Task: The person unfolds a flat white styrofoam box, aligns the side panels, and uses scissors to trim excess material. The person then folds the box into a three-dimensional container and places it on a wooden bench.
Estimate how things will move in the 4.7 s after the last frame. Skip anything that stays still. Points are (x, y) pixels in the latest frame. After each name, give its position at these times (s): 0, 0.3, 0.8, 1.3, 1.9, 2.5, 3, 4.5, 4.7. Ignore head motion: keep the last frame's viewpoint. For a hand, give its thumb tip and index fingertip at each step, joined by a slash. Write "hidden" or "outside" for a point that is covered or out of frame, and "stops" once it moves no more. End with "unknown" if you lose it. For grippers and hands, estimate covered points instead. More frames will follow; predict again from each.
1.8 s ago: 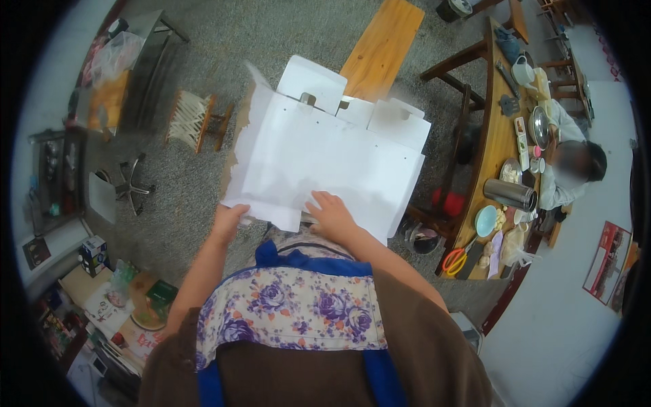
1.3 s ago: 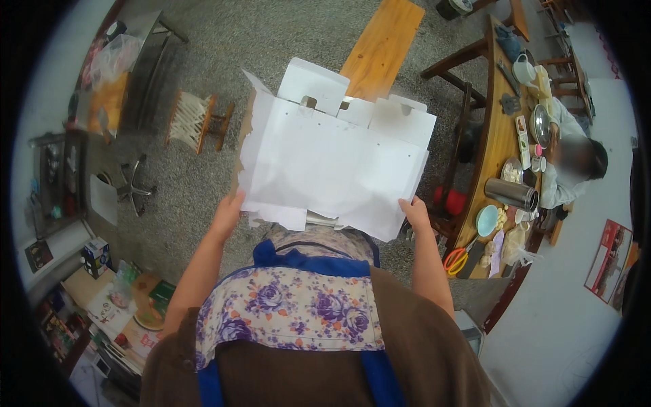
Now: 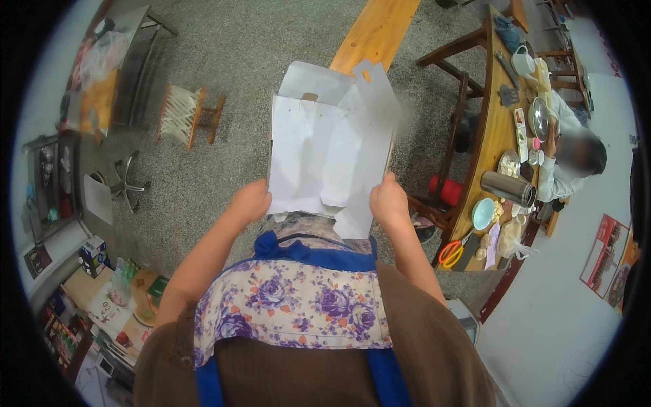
flattened white cardboard carton: (328, 155) (323, 155) (322, 155) (324, 151) (327, 151) (333, 155) (333, 154) (272, 157) (271, 155)
left hand: (267, 196)/(266, 186) (261, 193)/(261, 188) (267, 179)/(260, 174) (282, 184)/(272, 168) (275, 182)/(269, 165) (271, 180)/(269, 163) (271, 180)/(269, 163) (197, 204)/(195, 197) (197, 199)/(195, 190)
right hand: (380, 188)/(383, 183) (371, 193)/(376, 188) (372, 194)/(377, 190) (364, 196)/(370, 190) (370, 194)/(377, 189) (382, 190)/(387, 187) (380, 191)/(384, 186) (348, 182)/(345, 174) (344, 181)/(342, 174)

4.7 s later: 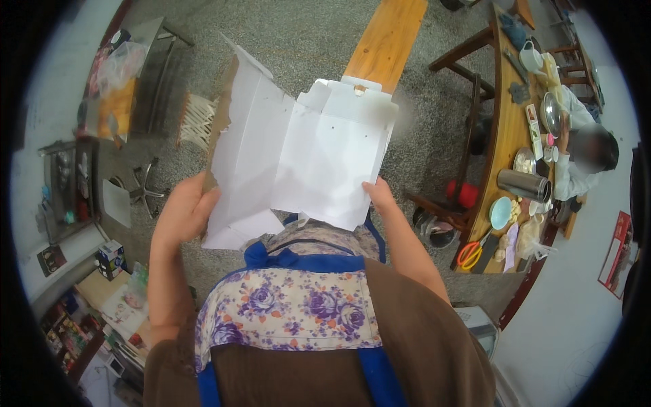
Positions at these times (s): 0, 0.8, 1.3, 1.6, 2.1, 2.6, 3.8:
flattened white cardboard carton: (289, 156) (297, 149) (304, 151) (314, 152) (319, 147) (316, 146) (351, 142)
left hand: (215, 193)/(214, 186) (245, 186)/(243, 177) (270, 175)/(265, 170) (288, 184)/(282, 176) (293, 188)/(292, 171) (287, 195)/(281, 182) (354, 190)/(354, 165)
right hand: (361, 183)/(359, 176) (359, 181)/(367, 185) (362, 180)/(363, 187) (359, 177)/(361, 180) (347, 189)/(346, 187) (332, 196)/(333, 196) (334, 214)/(333, 210)

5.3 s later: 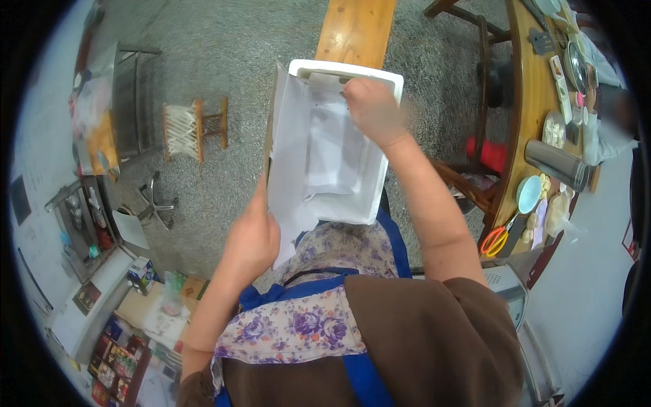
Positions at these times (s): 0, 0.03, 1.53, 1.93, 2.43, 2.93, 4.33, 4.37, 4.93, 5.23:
flattened white cardboard carton: (310, 148) (312, 149) (312, 139) (312, 141) (313, 137) (314, 135) (327, 141) (328, 141) (323, 144) (319, 147)
left hand: (271, 219)/(262, 188) (272, 217)/(262, 182) (292, 201)/(277, 168) (287, 201)/(275, 167) (290, 204)/(278, 170) (291, 206)/(282, 171) (289, 204)/(271, 180) (289, 203)/(271, 180) (287, 197)/(274, 176) (273, 196)/(266, 188)
right hand: (345, 94)/(351, 93) (344, 97)/(348, 97) (333, 180)/(324, 170) (334, 196)/(329, 190) (333, 191)/(325, 185) (323, 179)/(321, 179) (418, 213)/(421, 208) (410, 210)/(413, 204) (391, 206)/(395, 199) (373, 192)/(385, 184)

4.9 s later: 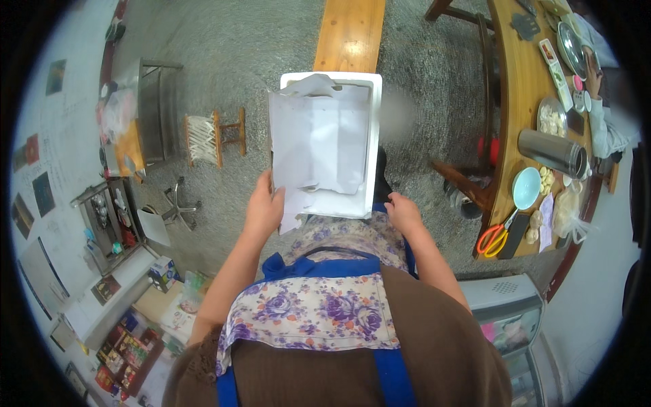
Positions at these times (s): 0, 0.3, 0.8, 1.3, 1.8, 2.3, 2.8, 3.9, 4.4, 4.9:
flattened white cardboard carton: (310, 144) (306, 147) (282, 171) (231, 246) (200, 315) (228, 269) (270, 244) (260, 348) (254, 373) (243, 346)
orange and yellow handled scissors: (501, 229) (501, 229) (501, 229) (501, 229) (501, 229) (501, 229) (500, 232) (442, 311) (384, 376) (387, 381)
left hand: (278, 190)/(269, 173) (265, 189)/(262, 183) (249, 240)/(250, 231) (199, 306)/(200, 292) (159, 353)/(148, 330) (155, 332)/(139, 310) (164, 349)/(146, 321) (206, 391)/(189, 371) outside/(197, 391) (224, 388)/(203, 365)
right hand: (385, 204)/(391, 197) (367, 190)/(381, 183) (360, 185)/(373, 177) (369, 180)/(384, 167) (380, 189)/(383, 169) (410, 198)/(401, 179) (480, 249)/(482, 245) (431, 319)/(428, 300) (400, 375)/(372, 359) (399, 391)/(377, 356)

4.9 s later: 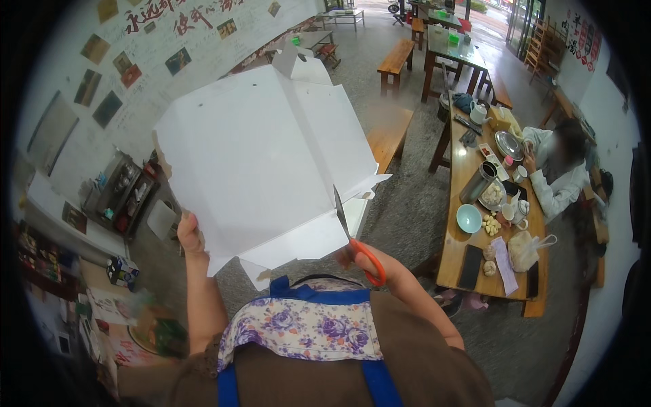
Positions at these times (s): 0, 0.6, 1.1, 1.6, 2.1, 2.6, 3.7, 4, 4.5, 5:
flattened white cardboard carton: (273, 168) (294, 159) (297, 170) (309, 192) (324, 220) (321, 215) (321, 222) (319, 223) (316, 224) (313, 227)
orange and yellow handled scissors: (351, 240) (361, 237) (359, 238) (359, 240) (354, 252) (345, 252) (343, 252) (343, 253) (339, 247) (336, 244)
left hand: (191, 215)/(203, 190) (208, 214)/(215, 189) (223, 220)/(229, 202) (247, 236)/(252, 229) (267, 241)/(270, 244) (293, 254)/(311, 254) (317, 257)/(318, 255) (317, 257)/(319, 255) (315, 259)/(314, 257) (317, 262)/(316, 261)
right hand: (361, 256)/(340, 261) (354, 247)/(352, 257) (352, 248)/(354, 254) (353, 248)/(361, 261) (347, 258)/(357, 273) (341, 256)/(348, 271) (341, 257)/(344, 272) (339, 260)/(345, 273) (338, 249)/(344, 264) (335, 239)/(338, 261)

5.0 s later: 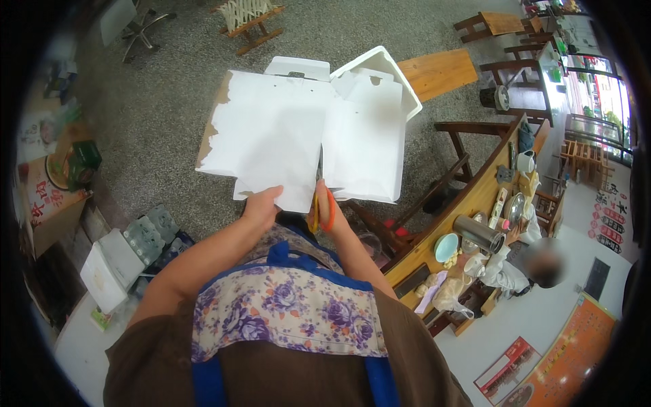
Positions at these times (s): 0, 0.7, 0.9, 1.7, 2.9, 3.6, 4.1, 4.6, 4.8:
orange and yellow handled scissors: (321, 187) (320, 184) (319, 183) (326, 183) (318, 171) (316, 175) (319, 164) stops
left hand: (282, 187)/(280, 177) (277, 189)/(276, 179) (275, 188)/(275, 178) (274, 186)/(274, 175) (273, 193)/(277, 184) (272, 197)/(275, 188) (269, 199)/(272, 191) (271, 201)/(276, 197) (271, 201)/(275, 195)
right hand: (324, 179)/(309, 204) (321, 178)/(310, 201) (322, 173)/(311, 200) (329, 176)/(317, 207) (319, 164)/(308, 191) (309, 171)/(308, 202) (320, 159)/(309, 184) (324, 156)/(297, 165) (317, 157)/(298, 171)

